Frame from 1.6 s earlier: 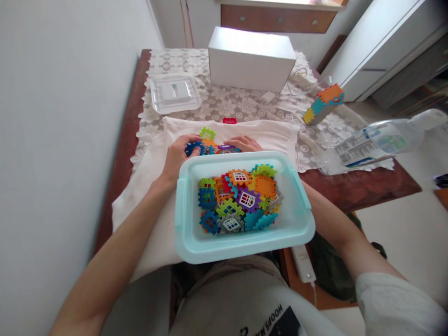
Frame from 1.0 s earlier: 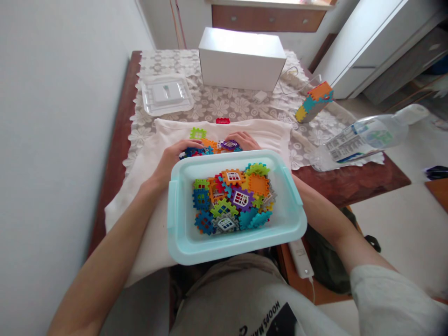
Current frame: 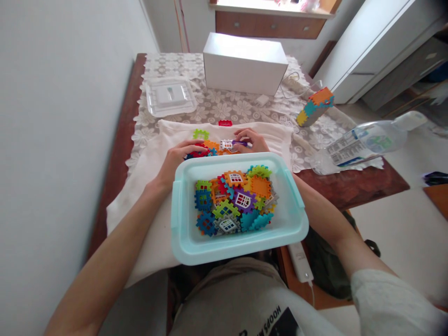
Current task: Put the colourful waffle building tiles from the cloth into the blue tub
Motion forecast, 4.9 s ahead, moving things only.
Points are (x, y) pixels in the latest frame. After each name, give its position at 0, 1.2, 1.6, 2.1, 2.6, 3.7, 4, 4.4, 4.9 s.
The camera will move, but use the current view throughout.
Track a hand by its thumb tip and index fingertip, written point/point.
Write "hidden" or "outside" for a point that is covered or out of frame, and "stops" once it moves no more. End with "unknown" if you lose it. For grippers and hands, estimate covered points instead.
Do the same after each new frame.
purple window tile: (242, 143) (261, 190) stops
grey window tile: (226, 145) (226, 145) (226, 145) (240, 142) (241, 198) stops
bunch of red tiles: (198, 149) (198, 149) (198, 149) (198, 149) (202, 147) (183, 134) (174, 136) (204, 184) (204, 196)
blue and green tiles: hidden hidden hidden hidden hidden (195, 150) (195, 150) (195, 150) (182, 159)
left hand: (208, 162)/(208, 153) (206, 160)/(209, 152) (206, 161)/(208, 153) (205, 159)/(206, 158) (206, 160)/(206, 159) (182, 137)/(183, 139) (174, 140)/(157, 142) (188, 161)/(186, 181) (178, 152)/(183, 156)
right hand: (233, 146)/(237, 142) (242, 146)/(236, 138) (239, 158)/(229, 146) (243, 135)/(245, 136) (254, 130)/(251, 139) (235, 163)/(225, 159) (234, 162)/(227, 157) (231, 159)/(225, 150) (231, 162)/(224, 155)

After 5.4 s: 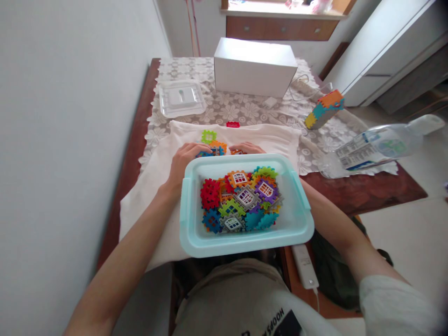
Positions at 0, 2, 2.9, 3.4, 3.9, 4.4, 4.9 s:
blue and green tiles: (205, 153) (209, 164) (215, 176) stops
orange window tile: (238, 152) hidden (272, 185) stops
left hand: (204, 157)/(211, 155) (208, 165)/(206, 157) (205, 163)/(212, 155) (205, 167)/(209, 152) (202, 169)/(207, 153) (210, 166)/(210, 145) (206, 166)/(210, 159)
right hand: (233, 157)/(231, 152) (277, 166)/(276, 164) (243, 154)/(241, 152) (238, 165)/(229, 156) (237, 166)/(226, 155) (239, 162)/(229, 155) (239, 161)/(228, 156)

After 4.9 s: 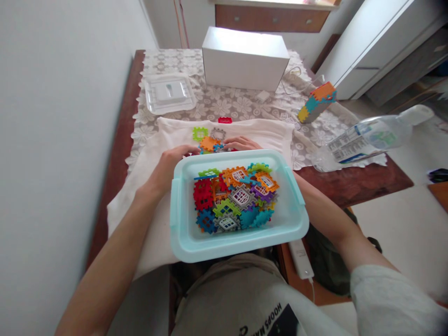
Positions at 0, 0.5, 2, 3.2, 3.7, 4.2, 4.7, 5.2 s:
red and grey tiles: hidden (235, 149) (240, 139) (263, 182) stops
blue and grey tiles: (218, 147) (218, 147) (218, 147) (218, 147) (218, 147) (230, 148) (233, 147) (237, 146)
left hand: (197, 164)/(202, 157) (203, 172)/(204, 157) (195, 167)/(185, 158) (170, 144)/(190, 148) (198, 167)/(207, 158) unknown
right hand: (232, 158)/(220, 154) (231, 157)/(225, 155) (237, 138)/(237, 135) (251, 129)/(236, 137) (229, 157)/(219, 151) (229, 160)/(222, 157) (231, 157)/(227, 150) (235, 156)/(228, 146)

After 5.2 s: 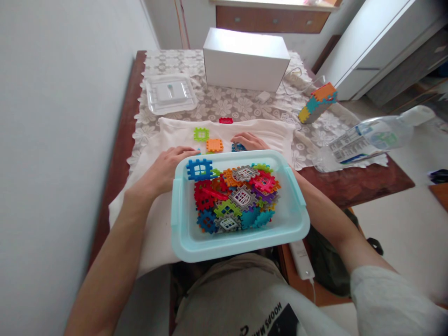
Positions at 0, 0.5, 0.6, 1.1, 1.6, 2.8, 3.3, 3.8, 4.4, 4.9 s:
blue and grey tiles: (238, 147) (240, 145) (240, 144) (237, 147) (236, 147) (245, 174) stops
green and teal tiles: (197, 151) (195, 151) (193, 150) (192, 151) (197, 151) (181, 132) (211, 212) stops
red window tile: (225, 120) (225, 120) (225, 120) (225, 120) (225, 120) (225, 120) (225, 120) (223, 120) (199, 134) (215, 149)
lime green window tile: (202, 134) (202, 134) (202, 134) (202, 134) (202, 134) (202, 134) (202, 134) (202, 134) (196, 138) (208, 151)
solid yellow tile: hidden hidden hidden hidden hidden (171, 172) (177, 172) (181, 171) hidden hidden
left hand: (196, 172)/(201, 159) (194, 169)/(201, 160) (195, 171)/(200, 161) (194, 165)/(198, 152) (193, 167)/(201, 160) (179, 142)/(176, 137) (178, 170)/(195, 168) (193, 175)/(198, 161) (199, 169)/(208, 164) (202, 168)/(208, 160)
right hand: (236, 156)/(229, 146) (236, 154)/(233, 144) (235, 151)/(235, 141) (234, 156)/(234, 148) (233, 157)/(233, 149) (247, 129)/(240, 139) (233, 142)/(234, 140) (218, 123)/(219, 115) (195, 143)/(190, 123) (217, 157)/(206, 145)

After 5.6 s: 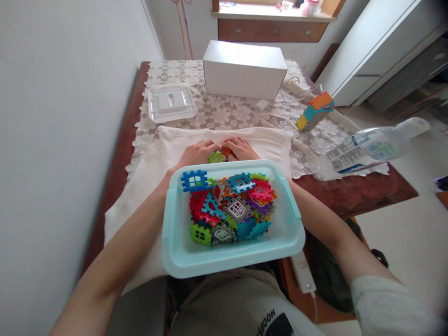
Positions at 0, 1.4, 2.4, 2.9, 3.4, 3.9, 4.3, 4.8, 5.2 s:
red window tile: (226, 151) hidden (234, 155) (233, 151) (233, 149) (235, 150) stops
lime green window tile: (216, 157) hidden hidden (240, 153) (241, 148) stops
solid yellow tile: hidden (208, 161) (246, 186) stops
lime green window tile: hidden (201, 152) (217, 200) stops
left hand: (215, 161)/(220, 152) (212, 131)/(204, 144) (230, 165)/(227, 159) (226, 164)/(226, 158) (223, 159)/(224, 149) (222, 162)/(225, 153) (222, 163)/(226, 147) (221, 164)/(224, 150) (220, 160)/(216, 149)
right hand: (225, 155)/(220, 153) (218, 166)/(205, 149) (246, 135)/(227, 146) (227, 158)/(222, 149) (228, 155)/(231, 151) (232, 156)/(234, 150) (233, 153)/(235, 150) stops

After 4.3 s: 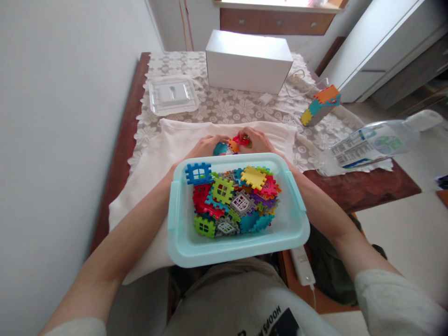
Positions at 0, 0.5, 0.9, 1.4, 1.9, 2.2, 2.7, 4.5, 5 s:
red window tile: (242, 140) (240, 142) (241, 141) (243, 137) (266, 134) (240, 211) (240, 211) hidden hidden
lime green window tile: (246, 143) (245, 141) (246, 140) (248, 137) (264, 142) (245, 216) stops
solid orange tile: (233, 147) (233, 147) (233, 147) (233, 147) (233, 147) (234, 146) (227, 146) (202, 227) (202, 227)
teal and purple tiles: (222, 148) (220, 149) (217, 146) (223, 171) (221, 177) stops
orange window tile: hidden hidden hidden hidden (237, 149) (237, 149) (237, 146) (246, 226) (246, 226)
left hand: (225, 156)/(229, 141) (223, 157)/(227, 144) (223, 153)/(219, 142) (215, 177)/(228, 154) (223, 133)/(221, 134) (231, 158)/(233, 148) (229, 157)/(229, 144) unknown
right hand: (235, 146)/(238, 144) (236, 147)/(238, 144) (238, 146)/(239, 144) (237, 141)/(242, 141) (287, 139)/(256, 137) (241, 142)/(238, 140) (236, 152)/(231, 145) (226, 160)/(219, 149) (228, 158)/(224, 137)

